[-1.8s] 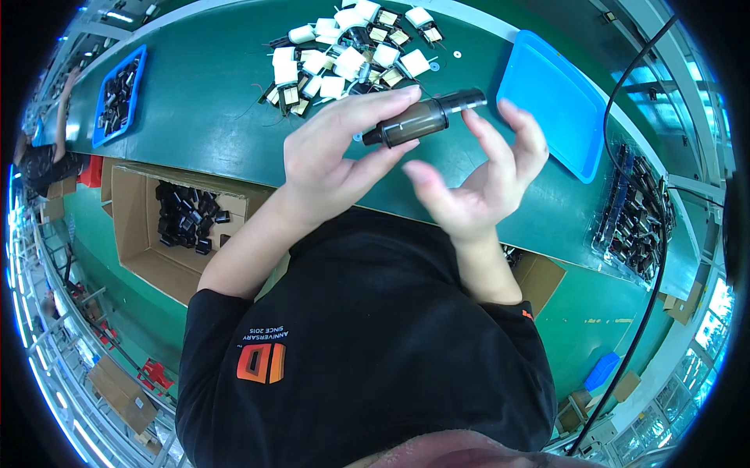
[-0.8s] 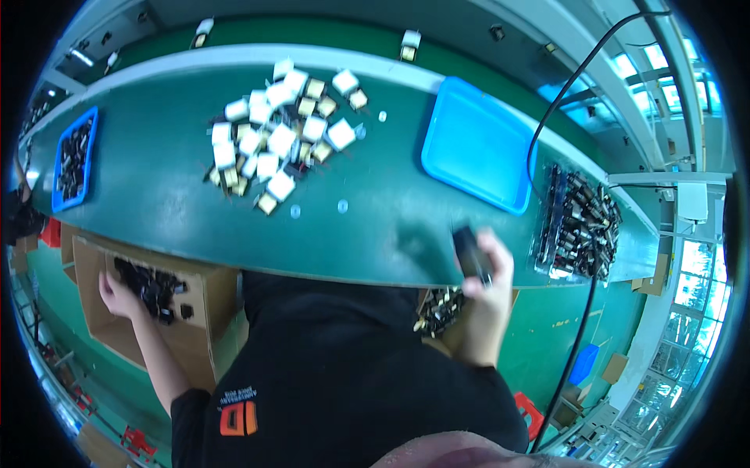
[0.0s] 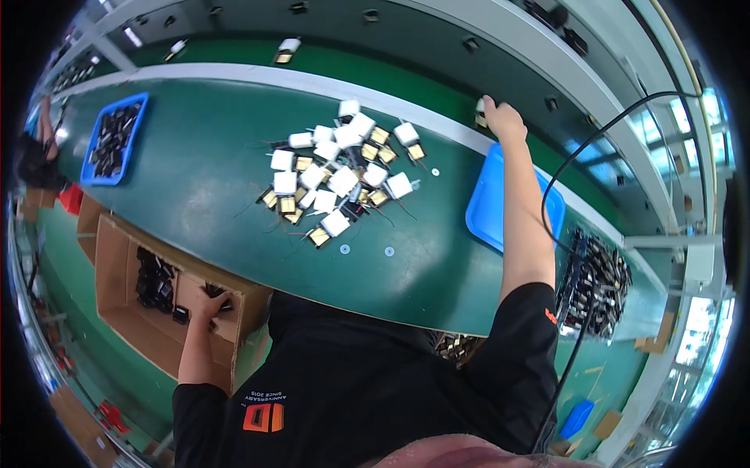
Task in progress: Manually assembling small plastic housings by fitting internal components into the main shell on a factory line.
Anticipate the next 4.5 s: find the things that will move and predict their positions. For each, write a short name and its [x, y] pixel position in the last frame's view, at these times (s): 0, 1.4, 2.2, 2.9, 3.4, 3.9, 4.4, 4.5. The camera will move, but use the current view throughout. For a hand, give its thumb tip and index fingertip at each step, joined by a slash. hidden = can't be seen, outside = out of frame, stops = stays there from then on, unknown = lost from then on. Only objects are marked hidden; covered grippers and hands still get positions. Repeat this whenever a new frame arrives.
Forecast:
dark translucent shell: [214, 292] [358, 262] [374, 264] [434, 290] [447, 282] [411, 280] [405, 274] [411, 278]
white and black internal component: [483, 112] [411, 291] [423, 289] hidden hidden hidden [428, 258] [425, 263]
left hand: [224, 290]/[208, 284] [362, 282]/[372, 248] [378, 283]/[390, 253] [430, 306]/[452, 264] [438, 300]/[456, 266] [418, 289]/[436, 257] [403, 278]/[420, 267] [404, 281]/[426, 265]
right hand: [486, 101]/[500, 111] [395, 287]/[408, 261] [403, 282]/[412, 264] [446, 263]/[431, 245] [443, 258]/[432, 249] [449, 275]/[446, 214] [387, 301]/[419, 247] [389, 302]/[419, 247]

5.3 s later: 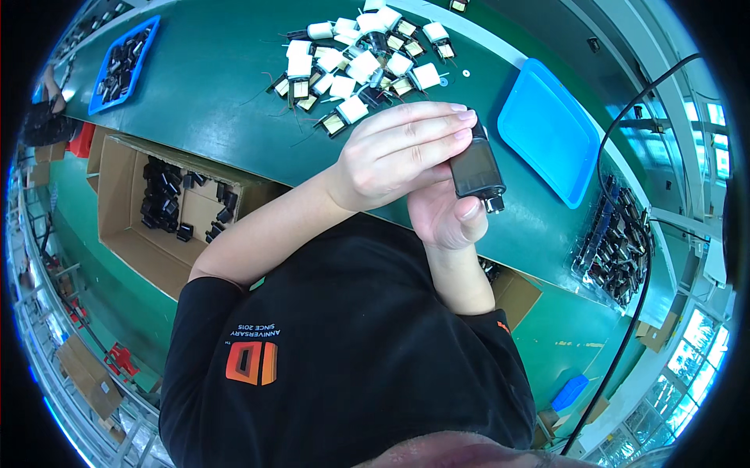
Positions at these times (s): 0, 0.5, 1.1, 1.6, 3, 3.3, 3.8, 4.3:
dark translucent shell: [476, 173] [483, 170] [530, 241] [439, 261] hidden hidden hidden hidden
white and black internal component: [472, 137] [470, 139] [526, 210] [422, 251] hidden hidden hidden hidden
dark translucent shell: hidden hidden hidden hidden [215, 217] [180, 188] [263, 136] [380, 139]
white and black internal component: [459, 5] [459, 5] [459, 5] [459, 5] [459, 5] [537, 37] [381, 88] [441, 163]
left hand: [447, 162]/[466, 131] [454, 163]/[469, 136] [276, 160]/[264, 123] [176, 178]/[182, 171] [226, 220]/[218, 215] [195, 196]/[179, 178] [284, 168]/[270, 107] [379, 162]/[402, 118]
right hand: [471, 208]/[459, 117] [489, 202]/[467, 121] [511, 273]/[521, 207] [451, 284]/[454, 275] [542, 82]/[552, 82] [545, 53]/[560, 59] [414, 114]/[417, 77] [426, 171]/[433, 140]

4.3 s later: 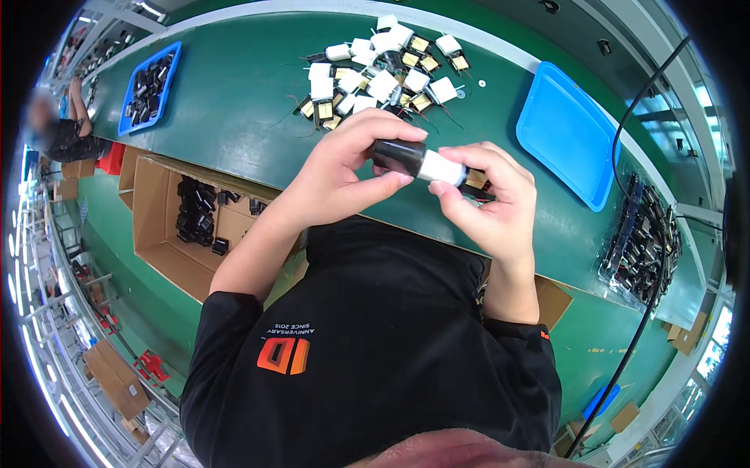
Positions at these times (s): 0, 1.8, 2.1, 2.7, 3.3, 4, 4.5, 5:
dark translucent shell: [398, 157] [487, 195] [489, 194] [489, 195] [494, 195] [480, 178] [442, 170] [479, 168]
white and black internal component: [457, 175] hidden hidden hidden hidden hidden [466, 112] [467, 126]
left hand: [399, 178]/[417, 136] [486, 218]/[504, 167] [490, 217]/[503, 167] [488, 218]/[506, 170] [493, 215]/[507, 165] [479, 202]/[494, 152] [441, 179]/[463, 164] [481, 227]/[477, 95]
right hand: [444, 185]/[447, 155] [484, 159]/[471, 155] [486, 167]/[470, 159] [491, 159]/[474, 147] [488, 157]/[460, 140] [502, 182]/[471, 137] [432, 185]/[465, 126] [457, 207]/[484, 130]

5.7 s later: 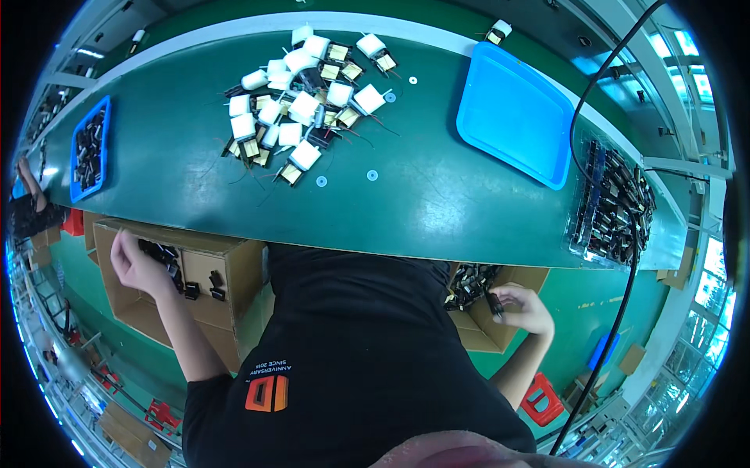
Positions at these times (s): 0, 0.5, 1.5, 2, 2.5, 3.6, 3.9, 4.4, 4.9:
dark translucent shell: hidden hidden [130, 285] [250, 203] [338, 197] [413, 233] [442, 220] [435, 207] [438, 203]
white and black internal component: [498, 33] [498, 33] [486, 42] [412, 168] [397, 207] [428, 211] hidden hidden hidden
left hand: [132, 233]/[125, 227] [228, 250]/[220, 254] [137, 273]/[134, 283] [258, 217]/[234, 182] [333, 215]/[346, 171] [411, 258]/[428, 200] [439, 252]/[444, 202] [437, 239]/[439, 188] [435, 236]/[439, 187]
right hand: [495, 319]/[491, 291] [519, 65]/[524, 62] [492, 58]/[476, 39] [422, 182]/[420, 139] [383, 222]/[391, 186] [440, 197]/[419, 179] [438, 168]/[411, 167] [436, 173]/[410, 167] [430, 155]/[404, 152]

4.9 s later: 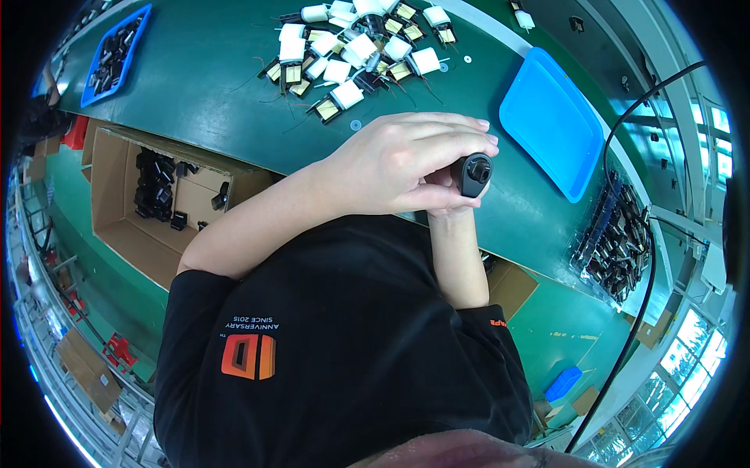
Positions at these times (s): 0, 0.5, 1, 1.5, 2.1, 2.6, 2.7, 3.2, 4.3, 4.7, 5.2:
dark translucent shell: [472, 174] [474, 170] [432, 169] [472, 158] [487, 134] [494, 162] [492, 165] hidden hidden hidden hidden
white and black internal component: hidden hidden hidden [463, 113] [462, 107] [480, 121] [480, 126] hidden hidden hidden hidden
dark translucent shell: hidden hidden hidden hidden hidden hidden hidden hidden [227, 177] [161, 181] [236, 134]
white and black internal component: [521, 18] [521, 18] [521, 18] [521, 18] [521, 18] [521, 18] [521, 18] [521, 18] hidden hidden [586, 50]
left hand: [471, 200]/[489, 150] [472, 199]/[490, 147] [442, 183]/[475, 136] [463, 224]/[477, 80] [451, 130]/[484, 96] [474, 202]/[490, 98] [474, 207]/[492, 104] [121, 145]/[122, 142] [233, 177]/[226, 181] [169, 187]/[154, 169] [250, 147]/[233, 82]
right hand: [469, 132]/[446, 121] [472, 137]/[447, 120] [426, 188]/[473, 109] [450, 206]/[478, 115] [503, 162]/[479, 102] [492, 197]/[492, 124] [488, 206]/[493, 130] [506, 294]/[509, 280] [587, 63]/[599, 65] [588, 66]/[584, 64] [586, 63]/[586, 59]

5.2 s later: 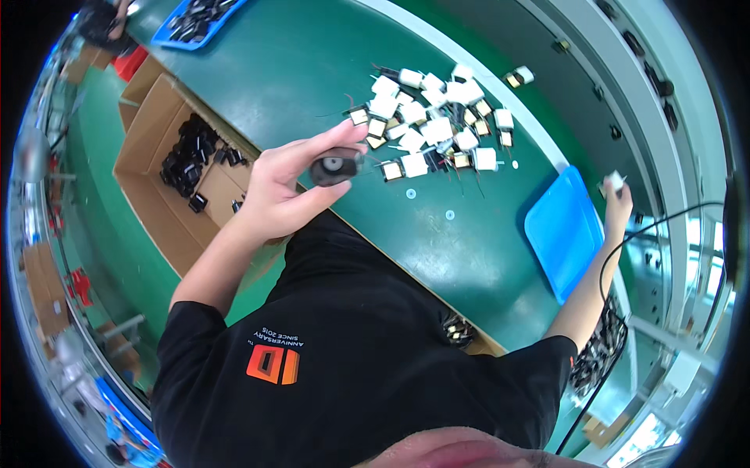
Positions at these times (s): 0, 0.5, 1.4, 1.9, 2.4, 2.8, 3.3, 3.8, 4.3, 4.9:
dark translucent shell: [335, 167] [460, 189] [465, 227] [458, 224] [483, 250] [500, 269] [500, 268] [498, 267] [482, 232] [505, 260]
white and black internal component: [614, 184] [539, 232] [499, 256] [490, 249] [507, 245] hidden hidden hidden [492, 211] [508, 221]
left hand: [339, 183]/[353, 122] [451, 198]/[474, 164] [453, 235]/[481, 215] [449, 233]/[473, 214] [462, 270]/[506, 238] [490, 282]/[527, 255] [492, 284]/[525, 259] [485, 285]/[524, 258] [472, 247]/[519, 220] [490, 243]/[527, 210]
right hand: [608, 185]/[609, 180] [516, 239]/[529, 210] [480, 259]/[495, 244] [467, 252]/[476, 234] [497, 250]/[502, 224] [503, 259]/[500, 231] [506, 250]/[497, 229] [504, 250]/[499, 225] [476, 261]/[521, 224] [478, 285]/[513, 224]

